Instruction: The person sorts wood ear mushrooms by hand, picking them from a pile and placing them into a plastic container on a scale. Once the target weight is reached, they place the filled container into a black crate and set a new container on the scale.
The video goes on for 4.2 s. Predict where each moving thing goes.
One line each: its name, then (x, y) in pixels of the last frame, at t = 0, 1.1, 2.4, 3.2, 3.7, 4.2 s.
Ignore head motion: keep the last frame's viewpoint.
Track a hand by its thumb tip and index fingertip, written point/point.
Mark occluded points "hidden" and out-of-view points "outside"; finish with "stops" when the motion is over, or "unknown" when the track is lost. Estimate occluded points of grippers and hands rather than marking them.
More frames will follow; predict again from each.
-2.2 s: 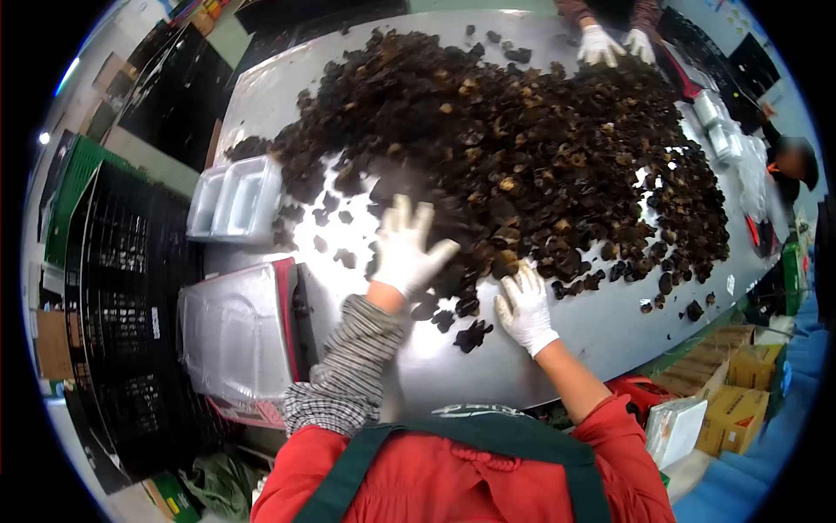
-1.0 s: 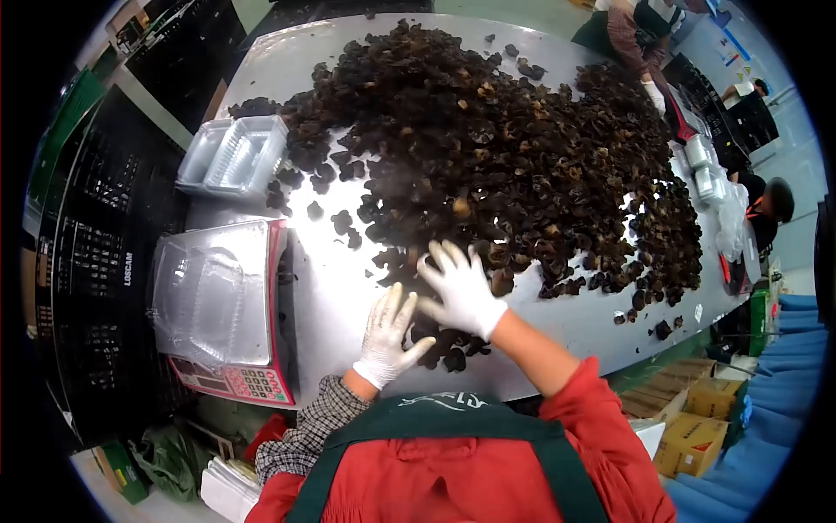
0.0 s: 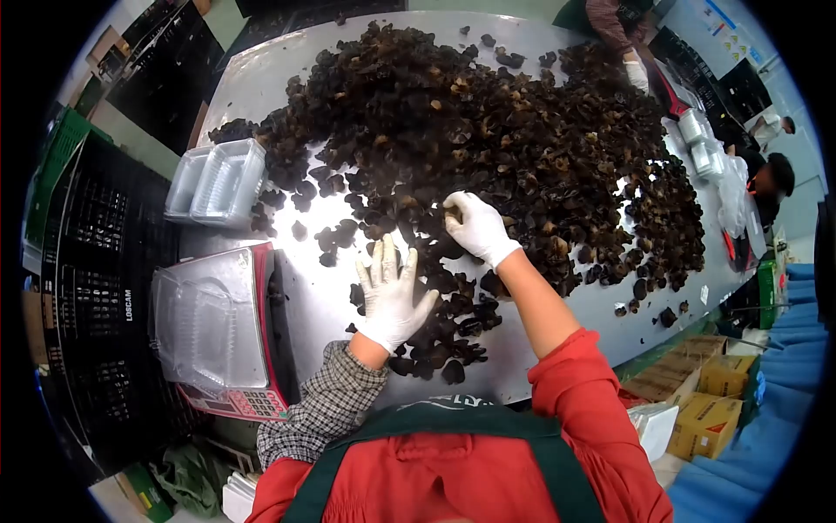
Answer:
handful of wood ear mushrooms: (438, 324) (446, 350) (413, 345) (425, 359) stops
left hand: (431, 294)/(410, 248) (438, 328)/(435, 308) (406, 390)/(379, 346) (404, 389)/(367, 347) stops
right hand: (448, 215)/(447, 200) (601, 403)/(621, 389) (437, 352)/(431, 322) (380, 296)/(384, 258) (476, 354)/(481, 319) (476, 269)/(483, 259)

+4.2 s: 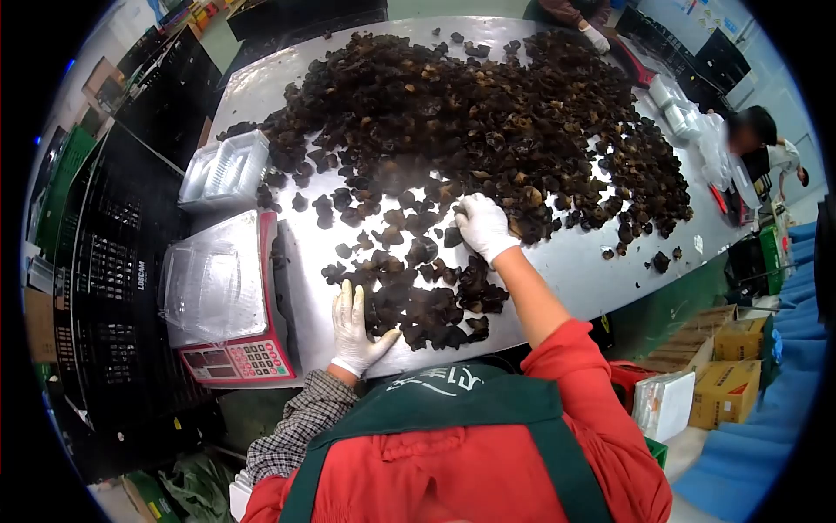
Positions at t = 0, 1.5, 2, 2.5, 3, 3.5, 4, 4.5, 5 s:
large brown mushroom piece: hidden (505, 229) (491, 223) (563, 240) (603, 321) hidden hidden hidden hidden
right hand: (456, 217)/(462, 208) (492, 279)/(496, 252) (495, 229)/(494, 214) (580, 237)/(570, 230) (613, 309)/(614, 315) (503, 227)/(508, 225) (470, 286)/(468, 282) (594, 300)/(601, 294) (413, 324)/(416, 285)

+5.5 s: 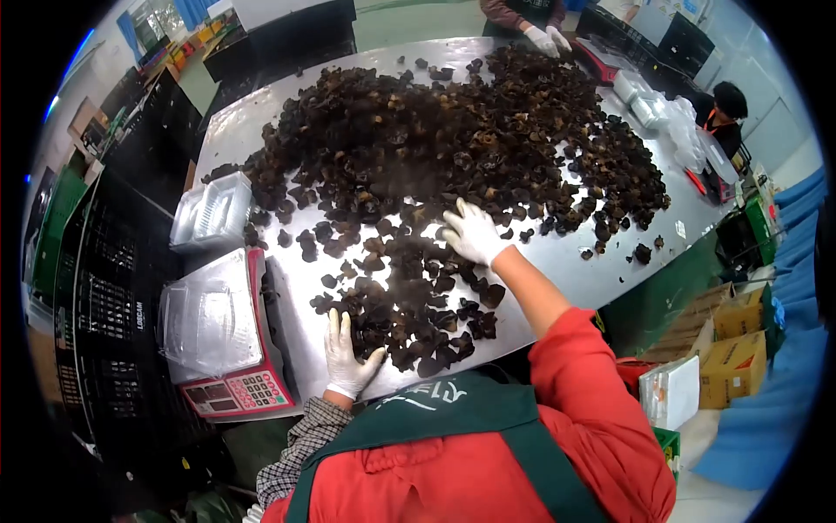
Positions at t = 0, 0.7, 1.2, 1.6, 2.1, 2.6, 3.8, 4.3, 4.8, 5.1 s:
small dark mushroom scrap: hidden hidden hidden (433, 213) (582, 250) hidden hidden hidden hidden hidden
right hand: (444, 235)/(446, 212) (395, 296)/(390, 265) (458, 229)/(465, 228) (438, 218)/(439, 214) (593, 247)/(589, 255) (461, 245)/(456, 235) (466, 214)/(466, 206) (447, 210)/(446, 208) (562, 279)/(564, 275) (368, 274)/(362, 270)

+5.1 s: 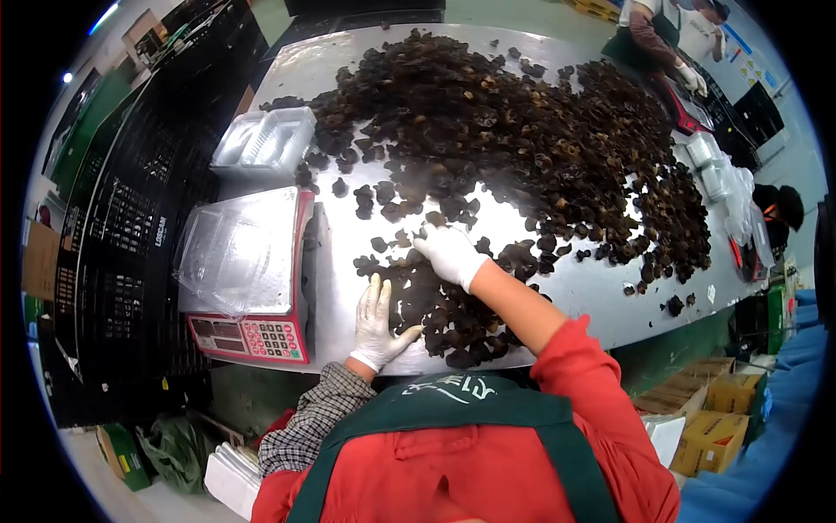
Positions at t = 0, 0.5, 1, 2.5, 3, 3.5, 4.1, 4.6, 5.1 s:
handful of wood ear mushrooms: (444, 307) (444, 307) (461, 305) (462, 325) (462, 325) (462, 325) (442, 327) (453, 318) (468, 316)
left hand: (419, 330)/(386, 282) (419, 332)/(386, 282) (452, 338)/(440, 288) (433, 364)/(405, 313) stops
right hand: (426, 250)/(420, 243) (571, 238)/(566, 232) (505, 292)/(507, 269) (448, 265)/(445, 259) (536, 256)/(530, 255) (613, 335)/(618, 332) (473, 335)/(485, 293) (492, 333)/(506, 294) (529, 336)/(547, 300)

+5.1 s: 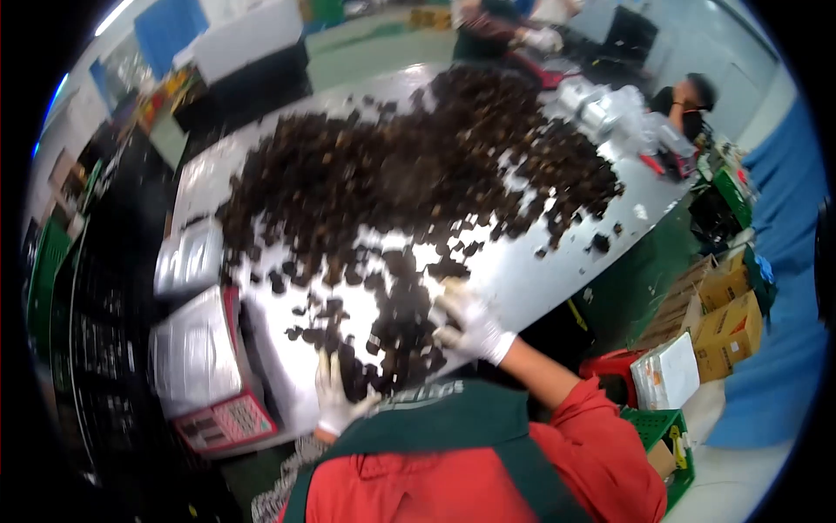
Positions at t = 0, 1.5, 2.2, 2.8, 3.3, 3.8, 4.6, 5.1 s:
handful of wood ear mushrooms: (395, 343) (403, 325) (342, 299) (179, 338) (177, 345) (183, 364) stops
dark wood ear mushroom piece: hidden hidden hidden hidden hidden hidden (180, 341) (165, 328)
left hand: (377, 397)/(332, 356) (399, 355)/(398, 321) (303, 292)/(320, 290) (148, 347)/(161, 330) (164, 355)/(154, 339) (146, 367)/(130, 352) (137, 409)/(131, 397) (148, 391)/(140, 377)
right hand: (439, 334)/(438, 296) (413, 345)/(393, 311) (338, 278)/(325, 275) (163, 315)/(160, 318) (162, 334)/(165, 336) (164, 348)/(167, 330) (183, 352)/(179, 329) (163, 333)/(166, 329)

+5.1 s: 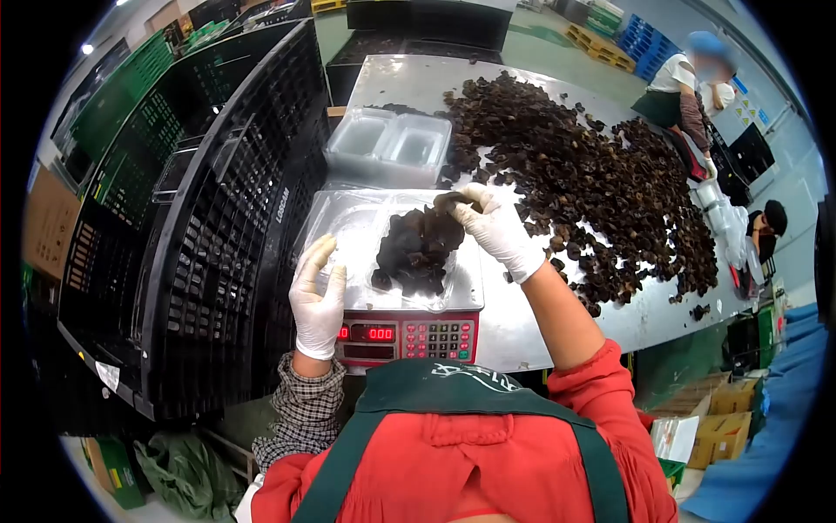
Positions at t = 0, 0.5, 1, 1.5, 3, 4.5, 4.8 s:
clear plastic clamshell container: (381, 243) (381, 243) (381, 243) (381, 243) (376, 237) (267, 108) (64, 175)
handful of wood ear mushrooms: (418, 248) (418, 248) (418, 248) (432, 251) (411, 250) (260, 139) (73, 172)
dark wood ear mushroom piece: (452, 203) (475, 187) (515, 230) (546, 258) hidden hidden hidden
left hand: (341, 266)/(336, 242) (355, 251)/(350, 227) (401, 287)/(401, 253) (433, 237)/(443, 218) (280, 254)/(304, 249) (209, 473)/(69, 287) unknown
right hand: (448, 208)/(443, 204) (469, 183)/(462, 189) (518, 228)/(510, 237) (545, 256)/(535, 268) (454, 246)/(449, 242) (401, 264)/(398, 218) (406, 248)/(384, 187)

